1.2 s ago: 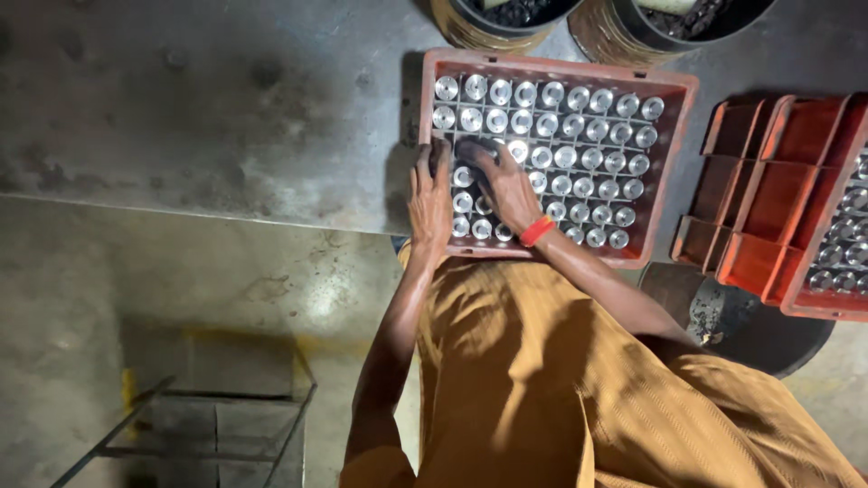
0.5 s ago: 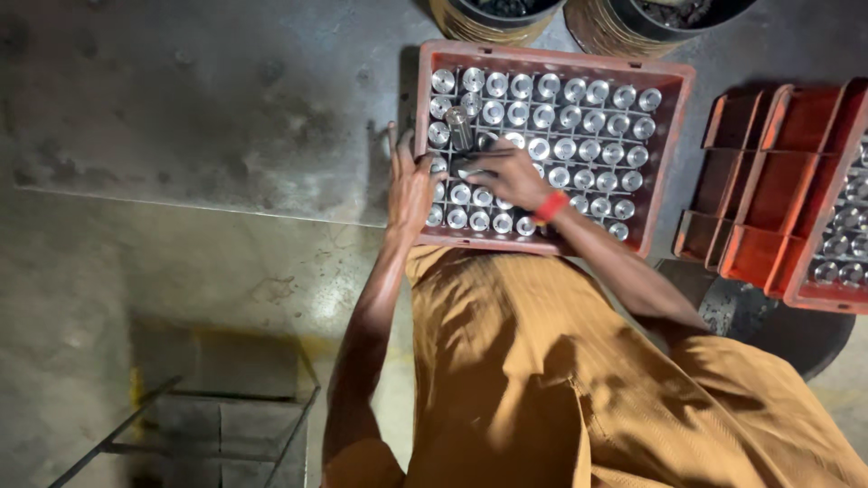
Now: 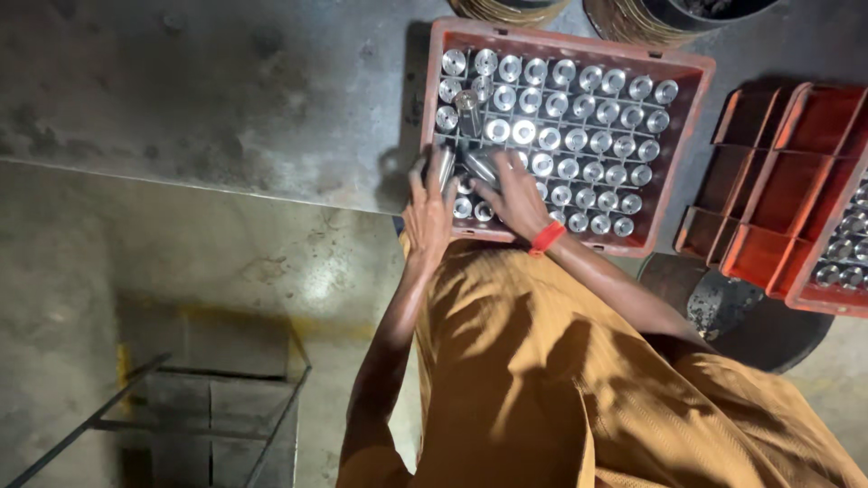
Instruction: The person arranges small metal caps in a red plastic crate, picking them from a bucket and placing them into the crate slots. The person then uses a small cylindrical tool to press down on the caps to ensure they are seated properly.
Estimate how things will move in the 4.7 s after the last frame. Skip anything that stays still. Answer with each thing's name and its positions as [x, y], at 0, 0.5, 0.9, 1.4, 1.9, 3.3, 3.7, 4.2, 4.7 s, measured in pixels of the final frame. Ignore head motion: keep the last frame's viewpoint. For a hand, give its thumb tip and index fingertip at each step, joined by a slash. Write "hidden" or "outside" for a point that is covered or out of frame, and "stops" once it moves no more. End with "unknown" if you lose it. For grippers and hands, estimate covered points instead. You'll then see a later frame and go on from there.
shiny metal cylinder: [442, 165] [447, 145] [447, 145] [447, 145] [447, 145] [447, 145] hidden hidden hidden
shiny metal cylinder: [464, 183] [464, 183] [464, 178] [479, 195] [465, 187] stops
shiny metal cylinder: [510, 68] [510, 68] [510, 68] [510, 68] [510, 68] [510, 68] [510, 68] [504, 71] [491, 89]
shiny metal cylinder: [536, 70] [536, 70] [536, 70] [536, 70] [536, 70] [536, 70] [536, 70] [531, 74] [552, 96]
left hand: [457, 183]/[438, 152] [443, 199]/[431, 169] [443, 180]/[429, 155] [451, 201]/[430, 172] [432, 210]/[439, 199] [428, 120]/[413, 119] [444, 124]/[417, 107] [515, 70]/[495, 52] [497, 96]/[481, 70]
right hand: [476, 186]/[485, 161] [473, 199]/[473, 179] [457, 188]/[461, 179] [472, 209]/[483, 184] [469, 218]/[469, 201] [524, 183]/[523, 172] [539, 131]/[547, 113] [510, 79]/[523, 64] [529, 97]/[548, 85]

